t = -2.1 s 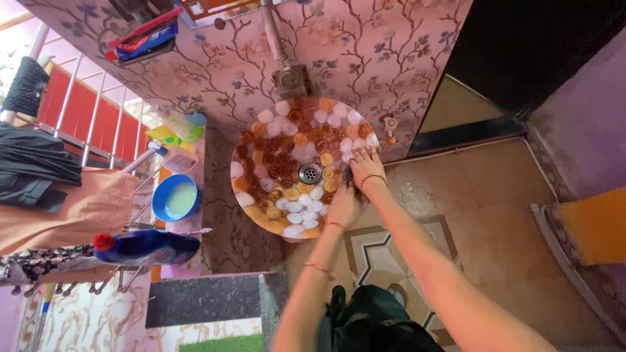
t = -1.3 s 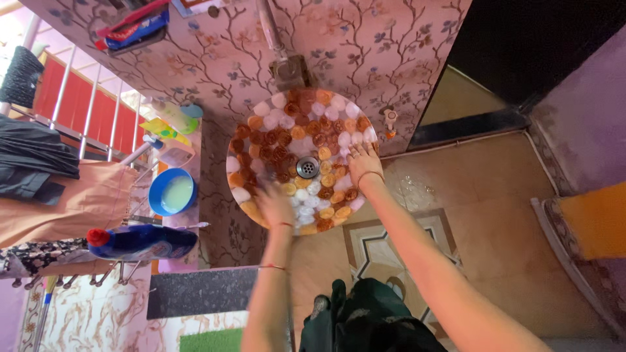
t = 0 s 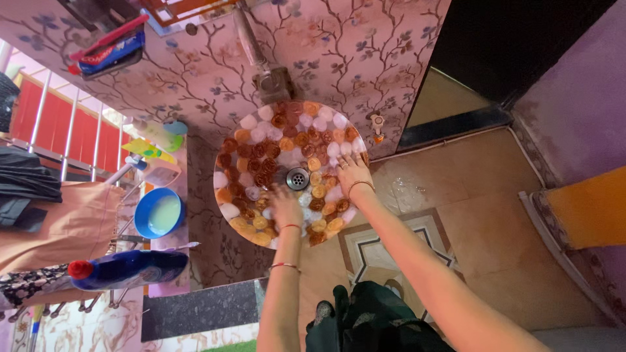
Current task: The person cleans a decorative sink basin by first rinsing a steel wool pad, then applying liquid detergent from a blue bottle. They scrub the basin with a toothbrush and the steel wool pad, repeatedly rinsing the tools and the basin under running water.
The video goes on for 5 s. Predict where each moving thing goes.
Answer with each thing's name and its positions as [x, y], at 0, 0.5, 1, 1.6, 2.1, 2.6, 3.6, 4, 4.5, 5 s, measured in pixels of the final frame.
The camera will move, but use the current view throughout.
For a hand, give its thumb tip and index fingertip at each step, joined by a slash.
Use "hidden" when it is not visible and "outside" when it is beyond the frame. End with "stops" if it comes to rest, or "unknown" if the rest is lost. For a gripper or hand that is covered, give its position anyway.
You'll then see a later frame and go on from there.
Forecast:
steel wool pad: [279, 182] [317, 174] [327, 178] [338, 128] [350, 128] [347, 142] [343, 178] [345, 154] [345, 133] [326, 173]
left hand: [296, 203]/[291, 191] [315, 192]/[313, 181] [333, 192]/[327, 169] [324, 226]/[322, 213] [319, 224]/[319, 216] [318, 224]/[318, 216] [319, 223]/[319, 216] [319, 224]/[320, 216] [319, 224]/[320, 216] [323, 219]/[320, 210]
right hand: [345, 178]/[341, 168] [345, 178]/[339, 167] [333, 180]/[322, 162] [342, 167]/[337, 152] [353, 168]/[344, 139] [351, 179]/[345, 158] [351, 199]/[350, 189] [359, 183]/[355, 173] [357, 169]/[349, 150] [324, 195]/[323, 188]

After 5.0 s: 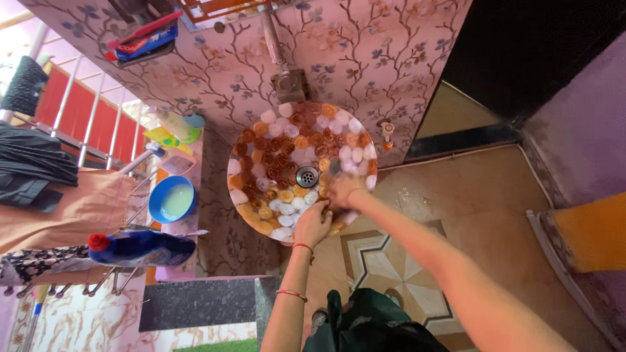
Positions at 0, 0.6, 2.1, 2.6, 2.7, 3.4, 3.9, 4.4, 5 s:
steel wool pad: [335, 169] [346, 155] [293, 105] [321, 105] [342, 128] [275, 115] [298, 139] [325, 159] [283, 147]
left hand: [329, 212]/[326, 204] [339, 188]/[342, 179] [317, 137]/[315, 114] [321, 135]/[323, 119] [325, 152]/[340, 134] [296, 146]/[293, 121] [308, 170]/[303, 166] [314, 177]/[317, 164] [291, 162]/[295, 153]
right hand: [331, 190]/[331, 184] [346, 183]/[342, 163] [338, 186]/[336, 163] [338, 186]/[336, 162] [339, 187]/[337, 163] [339, 189]/[338, 164] [338, 187]/[339, 162] [339, 183]/[342, 161] [341, 185]/[345, 164]

